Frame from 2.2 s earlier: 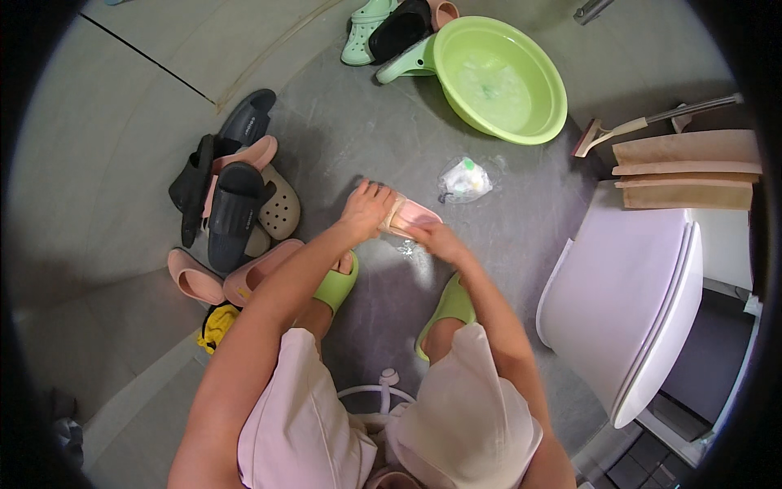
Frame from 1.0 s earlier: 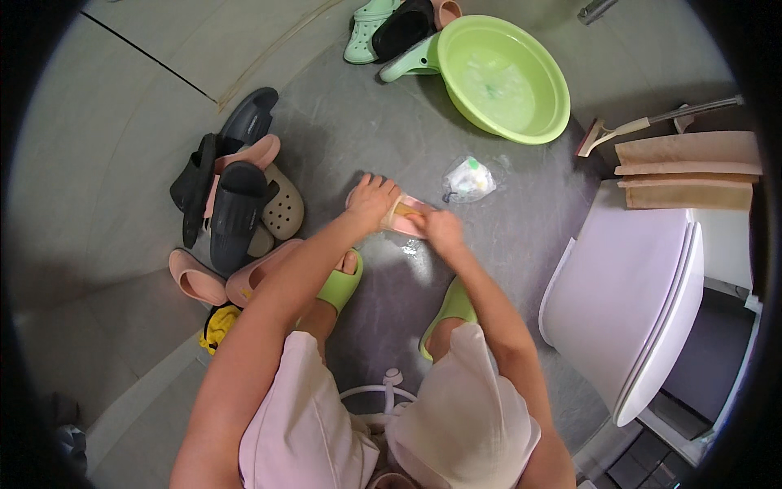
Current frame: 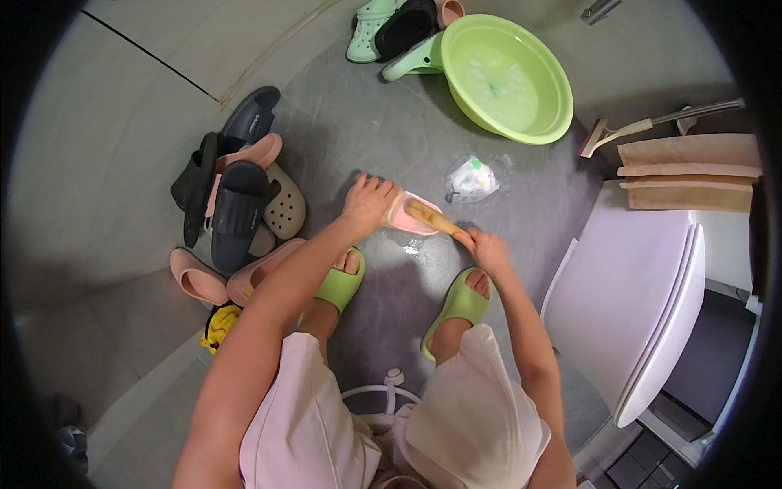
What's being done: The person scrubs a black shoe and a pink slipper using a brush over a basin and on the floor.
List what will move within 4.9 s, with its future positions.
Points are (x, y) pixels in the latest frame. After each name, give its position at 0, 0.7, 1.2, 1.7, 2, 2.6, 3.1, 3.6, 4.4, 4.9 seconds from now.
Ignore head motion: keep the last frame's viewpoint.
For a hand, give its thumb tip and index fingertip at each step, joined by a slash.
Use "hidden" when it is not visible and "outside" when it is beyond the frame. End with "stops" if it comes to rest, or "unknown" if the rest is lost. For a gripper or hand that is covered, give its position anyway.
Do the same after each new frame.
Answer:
pink slipper with cream strap: (400, 210) (403, 208) (400, 208) (396, 208) (396, 203) (394, 184) (408, 180) (409, 184) stops
wooden scrub brush: (434, 219) (444, 231) (444, 227) (421, 214) (420, 202) (410, 173) (415, 187) (422, 188) (427, 182) (447, 173)
left hand: (382, 209)/(396, 187) (381, 219)/(399, 185) (378, 223)/(396, 185) (375, 222)/(391, 185) (380, 221)/(392, 183) (391, 210)/(377, 175) (393, 220)/(400, 169) (394, 221)/(398, 170) (401, 221)/(405, 172) (394, 231)/(403, 178)
right hand: (455, 235)/(468, 241) (462, 235)/(479, 252) (464, 236)/(474, 252) (444, 230)/(451, 246) (444, 209)/(465, 213) (425, 186)/(430, 181) (428, 203)/(440, 203) (436, 207)/(450, 207) (431, 200)/(443, 206) (444, 196)/(453, 203)

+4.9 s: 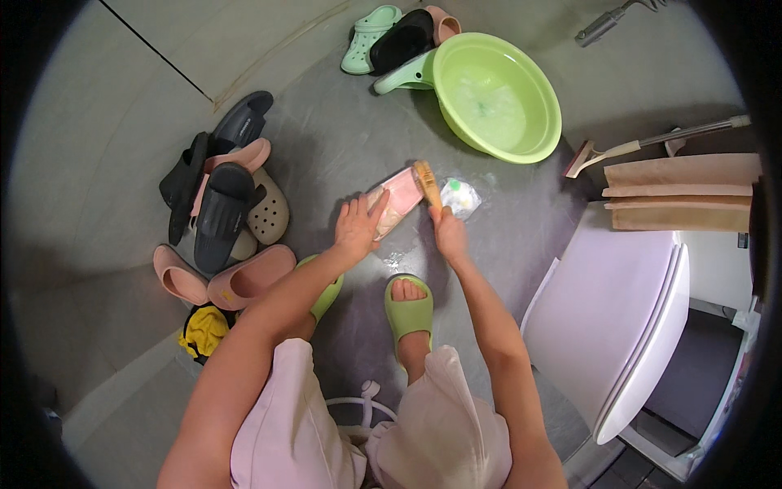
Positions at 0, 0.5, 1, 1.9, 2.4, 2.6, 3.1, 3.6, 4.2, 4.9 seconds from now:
pink slipper with cream strap: (391, 203) (381, 207) (370, 201) (421, 168) (407, 156) (414, 167) (391, 194) (382, 198) (383, 202) (367, 202)
wooden scrub brush: (429, 188) (399, 208) (414, 209) (452, 182) (456, 198) (446, 201) (385, 217) (368, 221) (370, 221) (393, 210)
left hand: (374, 243)/(384, 191) (361, 238)/(367, 189) (374, 218)/(349, 216) (379, 170)/(382, 167) (419, 208)/(398, 183) (393, 196)/(384, 183) (366, 219)/(359, 208) (357, 226)/(351, 210) (356, 228)/(351, 212) (360, 221)/(352, 204)
right hand: (425, 211)/(433, 218) (406, 230)/(418, 236) (411, 232)/(409, 247) (444, 211)/(442, 213) (450, 224)/(446, 229) (440, 231)/(440, 233) (394, 253)/(405, 220) (385, 255)/(398, 223) (388, 250)/(398, 223) (397, 251)/(407, 223)

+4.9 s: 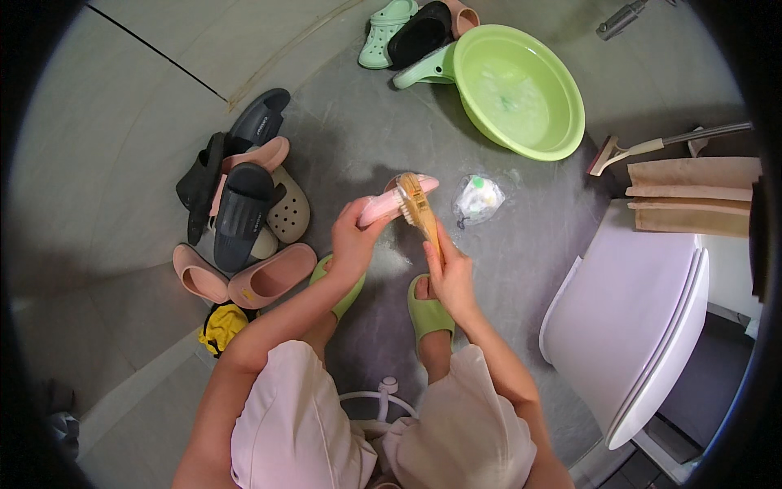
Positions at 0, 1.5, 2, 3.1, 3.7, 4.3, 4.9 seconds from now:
pink slipper with cream strap: (391, 200) (396, 207) (383, 212) (393, 195) (375, 181) (357, 158) (360, 154)
wooden scrub brush: (418, 209) (444, 199) (434, 208) (434, 177) (412, 178) (417, 178) (458, 150)
left hand: (383, 219)/(375, 202) (373, 229)/(373, 211) (367, 224)/(372, 204) (406, 195)/(400, 180) (403, 188)/(413, 180) (391, 183)/(404, 176) (365, 173)/(377, 160)
right hand: (422, 251)/(432, 222) (443, 229)/(453, 209) (439, 238)/(451, 216) (447, 216)/(465, 184) (426, 223)/(441, 186) (475, 250)/(480, 182) (497, 222)/(501, 154)

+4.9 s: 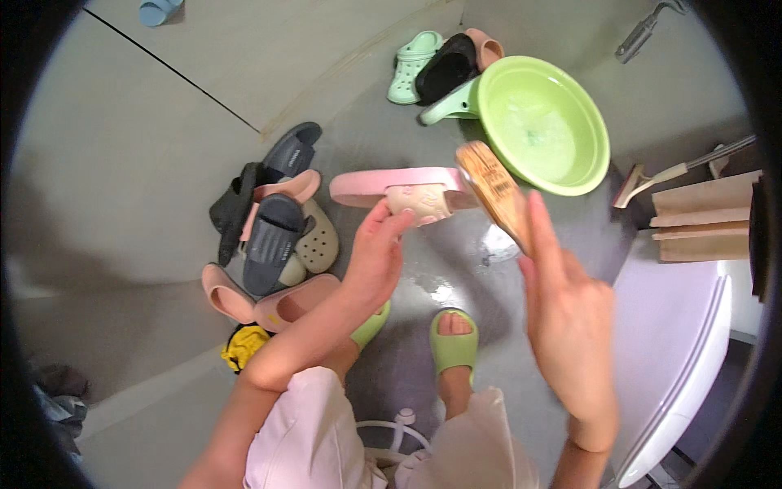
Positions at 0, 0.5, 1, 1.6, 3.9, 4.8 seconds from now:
pink slipper with cream strap: (403, 189) (424, 197) (424, 200) (405, 198) (439, 196) (447, 188)
wooden scrub brush: (496, 193) (458, 202) (478, 212) (492, 196) (470, 219) (454, 239)
left hand: (406, 209)/(420, 197) (437, 220)/(444, 208) (433, 217)/(437, 201) (435, 216)/(439, 204) (420, 182)/(441, 174) (430, 191)/(450, 177)
right hand: (531, 268)/(538, 199) (468, 266)/(483, 220) (483, 268)/(499, 229) (497, 245)/(515, 206) (470, 274)/(492, 237) (466, 281)/(484, 247)

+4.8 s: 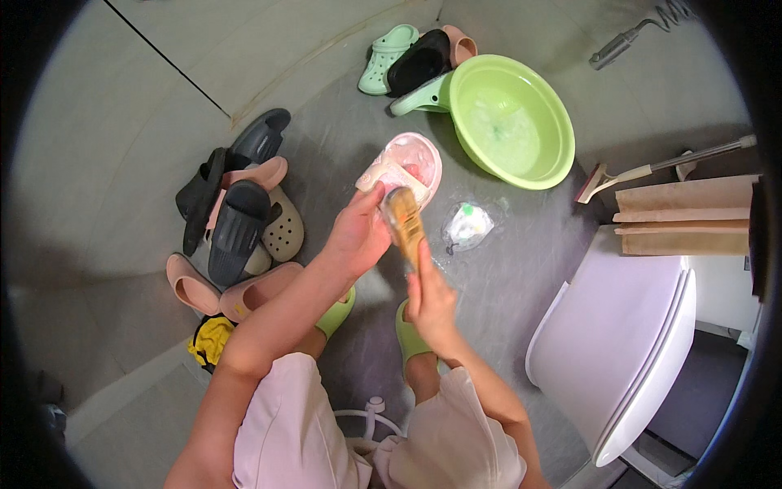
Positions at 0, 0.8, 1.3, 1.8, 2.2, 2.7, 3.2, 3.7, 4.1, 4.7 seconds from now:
pink slipper with cream strap: (398, 177) (405, 195) (382, 175) (404, 197) (387, 243) (378, 236) (384, 228) (396, 219) (383, 228) (387, 228)
wooden scrub brush: (406, 226) (397, 221) (446, 198) (439, 197) (404, 223) (388, 213) (417, 206) (385, 234) (401, 227) (414, 222)
left hand: (382, 181)/(401, 167) (382, 185)/(411, 181) (396, 209)/(399, 204) (397, 221)/(401, 209) (380, 229)/(388, 233) (377, 265)/(371, 213) (371, 250)/(359, 239) (374, 245)/(373, 230) (373, 244)/(369, 232) (370, 248)/(367, 235)
right hand: (418, 267)/(435, 232) (422, 266)/(438, 230) (442, 250)/(456, 214) (437, 253)/(450, 217) (424, 253)/(429, 226) (399, 243)/(406, 217) (421, 238)/(428, 212) (401, 270)/(409, 238) (405, 267)/(414, 234) (418, 260)/(426, 231)

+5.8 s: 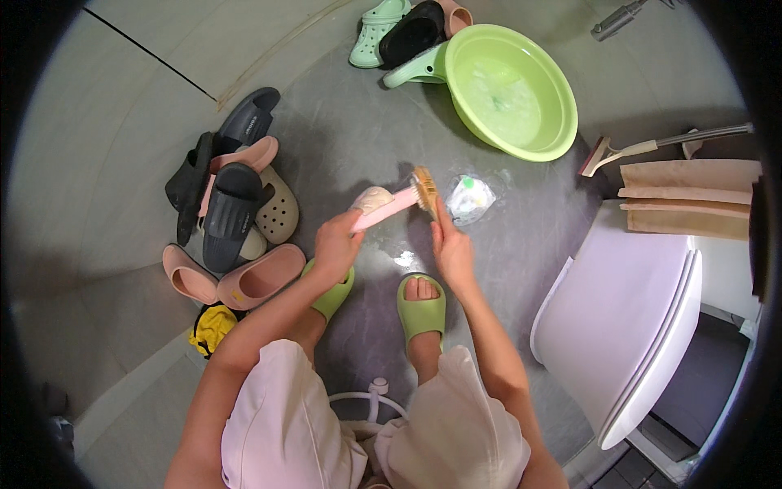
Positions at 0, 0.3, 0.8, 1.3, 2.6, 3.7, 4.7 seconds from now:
pink slipper with cream strap: (384, 207) (385, 206) (383, 208) (383, 205) (383, 207) (396, 207) (375, 190)
wooden scrub brush: (426, 193) (429, 193) (417, 195) (411, 198) (401, 203) (435, 199) (409, 200)
left hand: (361, 232)/(360, 212) (362, 232)/(360, 212) (363, 233)/(361, 211) (363, 229)/(359, 213) (386, 217)/(388, 190) (393, 219)/(394, 203) (381, 203)/(389, 183)

